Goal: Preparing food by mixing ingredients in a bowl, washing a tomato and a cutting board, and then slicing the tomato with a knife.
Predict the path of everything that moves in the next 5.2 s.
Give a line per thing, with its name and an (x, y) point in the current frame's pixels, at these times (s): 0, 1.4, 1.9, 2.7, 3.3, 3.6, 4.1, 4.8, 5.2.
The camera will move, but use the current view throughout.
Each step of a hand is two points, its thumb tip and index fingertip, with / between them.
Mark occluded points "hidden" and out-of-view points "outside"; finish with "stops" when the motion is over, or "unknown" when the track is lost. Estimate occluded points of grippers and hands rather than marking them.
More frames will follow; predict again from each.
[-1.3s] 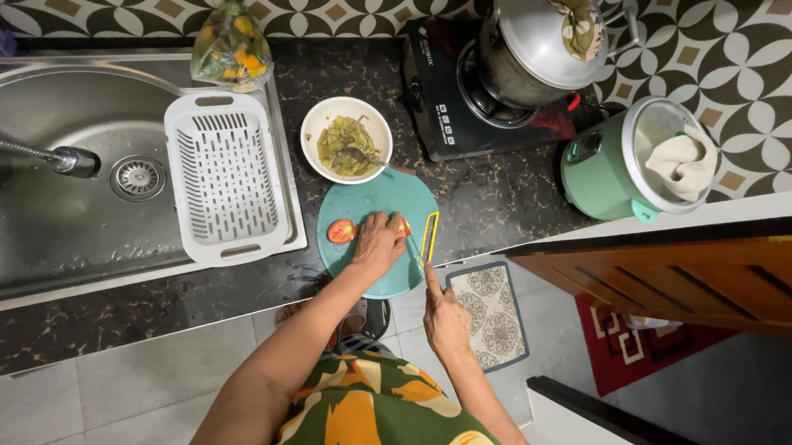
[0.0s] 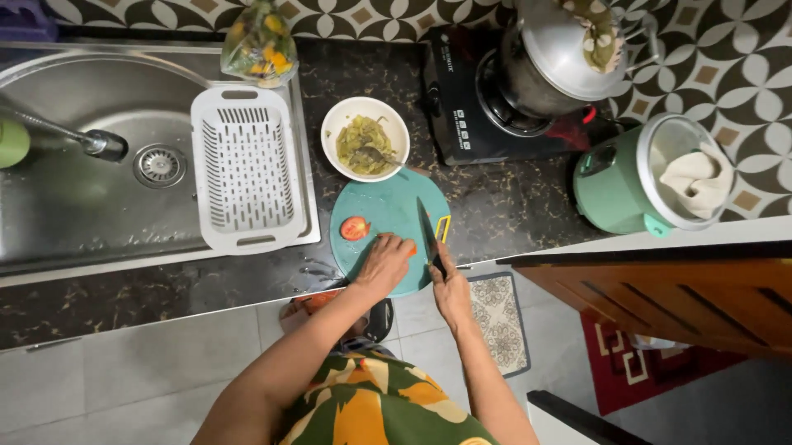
black-handled kitchen knife: (429, 236) (403, 272) (380, 259) (378, 254) (383, 261) (385, 261) (383, 258) (379, 257) (365, 231)
left hand: (403, 259)/(409, 249) (353, 231)/(356, 221) (358, 236)/(353, 225) (358, 236)/(355, 228) (357, 234)/(361, 225) (362, 255)/(363, 244) (364, 246)/(359, 230) stops
right hand: (429, 263)/(435, 237) (413, 307)/(417, 280) (397, 298)/(391, 268) (389, 290)/(386, 260) (390, 292)/(392, 261) (394, 293)/(394, 265) (396, 296)/(394, 268) (394, 296)/(391, 265) (373, 267)/(373, 235)

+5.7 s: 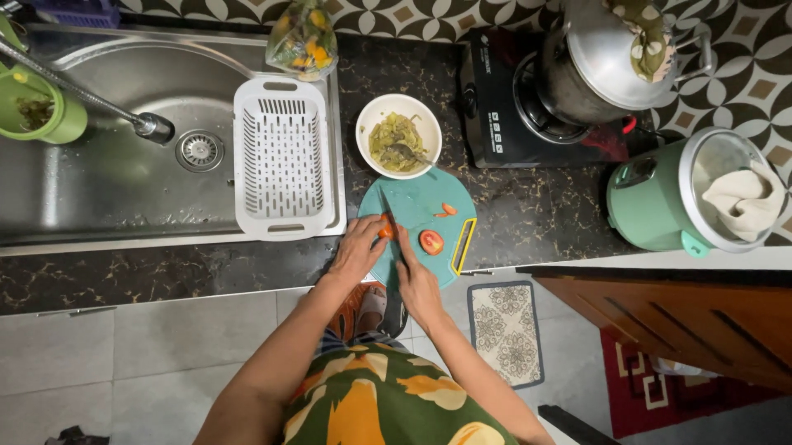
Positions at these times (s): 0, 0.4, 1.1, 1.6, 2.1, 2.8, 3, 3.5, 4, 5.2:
black-handled kitchen knife: (392, 222) (387, 222) (394, 236) (394, 252) (386, 223) (390, 239) (385, 229) (386, 233) (410, 270) (400, 247)
tomato half: (386, 229) (382, 236) (376, 246) (367, 236) (373, 220) (370, 222) (368, 226) (368, 223) (391, 199) (391, 199)
left hand: (386, 239)/(385, 224) (386, 240)/(386, 225) (384, 242)/(384, 228) (384, 240)/(382, 229) (383, 237)/(382, 226) (385, 242)/(382, 233) (384, 241)/(381, 233) (383, 242)/(381, 232) (367, 199)/(367, 183) (381, 232)/(384, 225)
right hand: (397, 265)/(398, 231) (390, 262)/(391, 225) (403, 278)/(402, 247) (406, 291)/(403, 259) (394, 266)/(393, 234) (402, 280)/(397, 248) (394, 267)/(387, 233) (398, 274)/(394, 243) (422, 310)/(423, 281) (417, 289)/(413, 261)

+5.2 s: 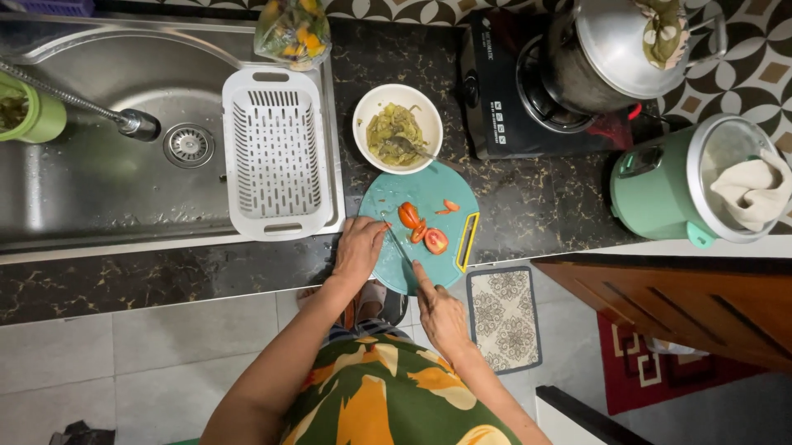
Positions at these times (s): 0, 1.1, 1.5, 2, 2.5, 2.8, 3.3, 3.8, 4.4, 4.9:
black-handled kitchen knife: (402, 251) (397, 246) (389, 246) (412, 275) (401, 265) (413, 261) (409, 251) (403, 252) stops
tomato half: (408, 215) (408, 215) (408, 215) (424, 237) (434, 228) (418, 225) (385, 246) (374, 260) stops
left hand: (382, 235)/(385, 228) (376, 244)/(377, 235) (374, 238)/(375, 235) (403, 226)/(419, 208) (414, 220)/(417, 212) (412, 216)/(413, 196) (386, 242)/(388, 215) (380, 241)/(382, 220) (385, 244)/(387, 229) (383, 242)/(386, 233)
right hand: (421, 294)/(416, 266) (407, 282)/(408, 251) (405, 287)/(404, 257) (424, 311)/(423, 280) (412, 299)/(409, 270) (422, 292)/(422, 262) (422, 293)/(423, 263) (416, 293)/(416, 263) (419, 291)/(418, 261) (419, 297)/(418, 267)

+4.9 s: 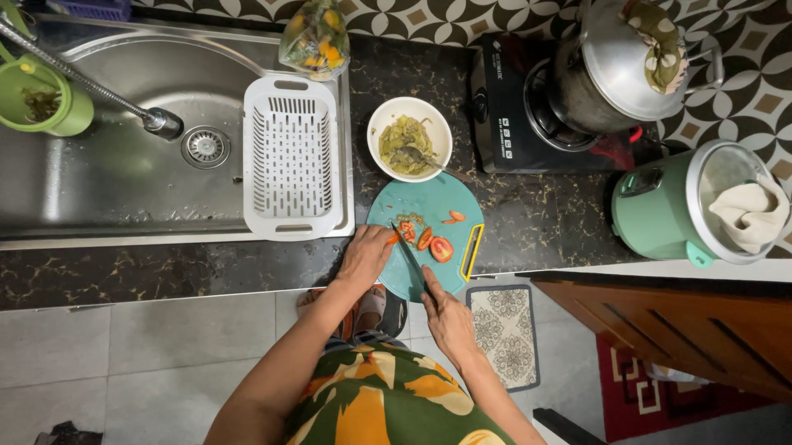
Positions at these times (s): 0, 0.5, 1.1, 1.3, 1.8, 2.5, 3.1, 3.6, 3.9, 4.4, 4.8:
black-handled kitchen knife: (410, 257) (396, 228) (393, 230) (406, 262) (399, 259) (388, 234) (397, 258) (385, 238) (400, 262) (428, 282) (419, 299)
tomato half: (392, 237) (393, 236) (392, 241) (391, 237) (384, 238) (385, 239) (379, 239) (381, 239) (382, 236) (411, 233) (404, 230)
left hand: (390, 244)/(394, 235) (389, 243)/(391, 233) (388, 244)/(390, 236) (388, 245)/(391, 234) (382, 245)/(381, 236) (384, 241)/(383, 236) (379, 247)/(378, 240) (378, 244)/(377, 244) (380, 243)/(379, 238) (418, 238)/(426, 223) (418, 238)/(429, 235)
right hand: (424, 298)/(424, 268) (405, 270)/(406, 240) (400, 274)/(401, 243) (412, 298)/(417, 266) (414, 299)/(412, 269) (397, 276)/(397, 245) (413, 301)/(410, 271) (394, 274)/(394, 243) (410, 294)/(411, 264) (436, 318)/(440, 288) (429, 327)/(431, 299)

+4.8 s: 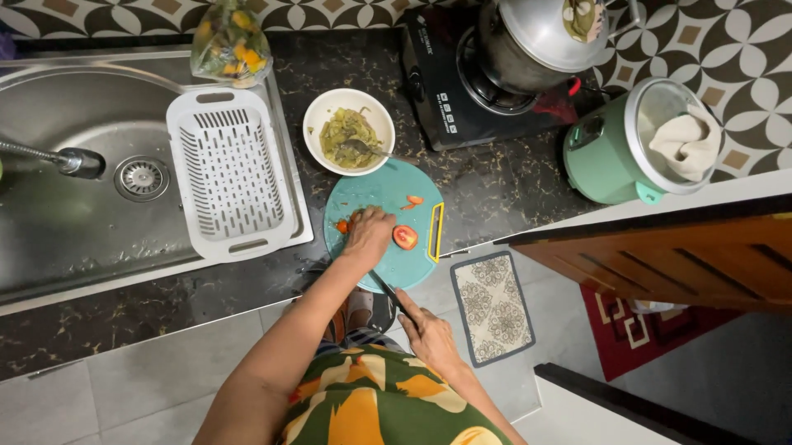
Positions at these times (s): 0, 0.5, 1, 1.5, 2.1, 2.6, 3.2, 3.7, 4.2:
black-handled kitchen knife: (386, 292) (372, 254) (360, 264) (366, 257) (357, 254) (359, 255) (359, 245) (399, 243) (435, 265)
left hand: (378, 231)/(388, 225) (349, 244)/(348, 238) (343, 248)/(347, 250) (341, 255)/(345, 252) (348, 249)/(349, 248) (344, 251)/(347, 252) (345, 248)/(348, 247) (363, 229)/(365, 222) (402, 239)/(409, 234)
right hand: (401, 318)/(398, 289) (389, 288)/(387, 259) (391, 304)/(378, 274) (380, 291)/(379, 261) (387, 297)/(374, 263) (384, 297)/(379, 268) (374, 279)/(375, 249) (404, 278)/(409, 249) (435, 300)/(448, 274)

